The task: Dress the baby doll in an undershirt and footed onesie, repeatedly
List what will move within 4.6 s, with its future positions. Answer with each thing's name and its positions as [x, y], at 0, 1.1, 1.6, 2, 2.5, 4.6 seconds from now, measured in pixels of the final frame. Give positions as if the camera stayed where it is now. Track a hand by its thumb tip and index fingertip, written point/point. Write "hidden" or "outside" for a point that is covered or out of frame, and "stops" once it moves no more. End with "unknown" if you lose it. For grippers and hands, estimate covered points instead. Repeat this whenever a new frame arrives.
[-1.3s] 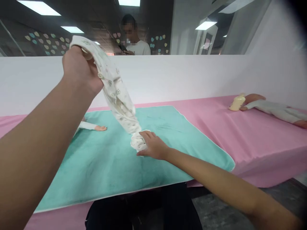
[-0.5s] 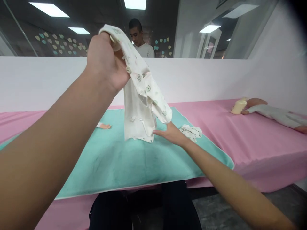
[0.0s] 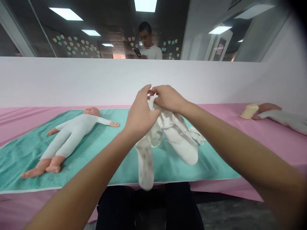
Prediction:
white patterned baby undershirt: [163, 131] [142, 172] [149, 142] [147, 132] stops
baby doll with white cloth body: [74, 133] [74, 133] [74, 133] [74, 133] [74, 133] [152, 124]
right hand: [157, 100]/[151, 99] [197, 150]/[205, 154] [165, 123]/[171, 126] [158, 118]/[158, 116] [155, 143]/[152, 136] [158, 123]/[153, 128]

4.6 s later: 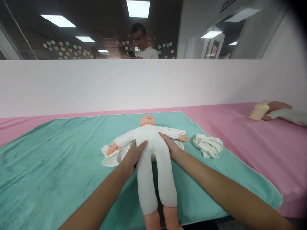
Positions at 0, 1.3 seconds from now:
white patterned baby undershirt: [122, 155] [135, 151]
right hand: [159, 133]/[153, 139] [128, 132]/[131, 131]

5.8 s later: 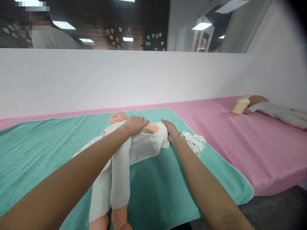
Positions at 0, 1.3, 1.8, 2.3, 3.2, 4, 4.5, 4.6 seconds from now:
white patterned baby undershirt: [143, 144] [141, 141] [126, 139] [119, 149] stops
white patterned baby pants: [194, 142] [194, 142] [194, 142] [189, 148] hidden hidden hidden hidden
baby doll with white cloth body: [118, 150] hidden [119, 169] stops
right hand: [161, 120]/[162, 124] [137, 136]/[136, 126] [117, 174]/[104, 165] [182, 144]/[182, 138] unknown

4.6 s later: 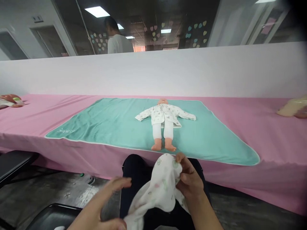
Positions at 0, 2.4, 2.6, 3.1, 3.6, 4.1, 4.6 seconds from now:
white patterned baby pants: [161, 187] [162, 183] [151, 182] [160, 181] [164, 165] [171, 145] [174, 151]
left hand: [125, 215]/[130, 181] [153, 193]/[162, 182] [154, 174]/[157, 172] [162, 170]/[165, 170] [162, 176]/[159, 152] [162, 138]/[166, 135] [170, 144]/[174, 138]

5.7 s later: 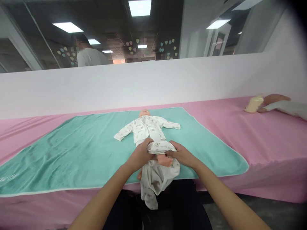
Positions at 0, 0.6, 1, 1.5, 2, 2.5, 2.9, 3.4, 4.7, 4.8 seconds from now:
white patterned baby pants: [157, 169] [151, 160] [149, 153] [146, 151] [149, 148] [146, 158] [147, 157] [147, 150] [148, 148] [148, 148]
left hand: [154, 153]/[156, 144] [148, 134]/[153, 141] [143, 125]/[145, 124] [139, 129]/[141, 125] [139, 147]/[143, 143] [142, 133]/[144, 130] [140, 134]/[143, 136] unknown
right hand: [166, 151]/[164, 150] [165, 133]/[164, 137] [161, 141]/[159, 145] [148, 138]/[146, 137] [161, 132]/[159, 132] [142, 141]/[145, 142] [145, 138]/[149, 139] [147, 129]/[151, 131] [149, 127]/[150, 126] [150, 128]/[150, 126]

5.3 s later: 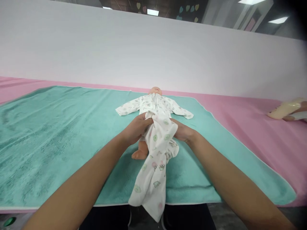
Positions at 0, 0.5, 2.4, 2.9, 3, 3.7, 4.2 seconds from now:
white patterned baby pants: [157, 157] [157, 157] [154, 144] [153, 140] [156, 138] [157, 142] [164, 146]
left hand: [157, 121]/[160, 121] [158, 128]/[161, 128] [148, 116]/[153, 117] [150, 116]/[151, 122] [152, 122]/[153, 125] [152, 129]/[155, 122] [166, 135]/[162, 112]
right hand: [164, 130]/[157, 126] [163, 115]/[156, 115] [151, 138]/[147, 133] [159, 120]/[151, 120] [166, 113]/[153, 117] [155, 130]/[160, 140] [157, 128]/[155, 126]

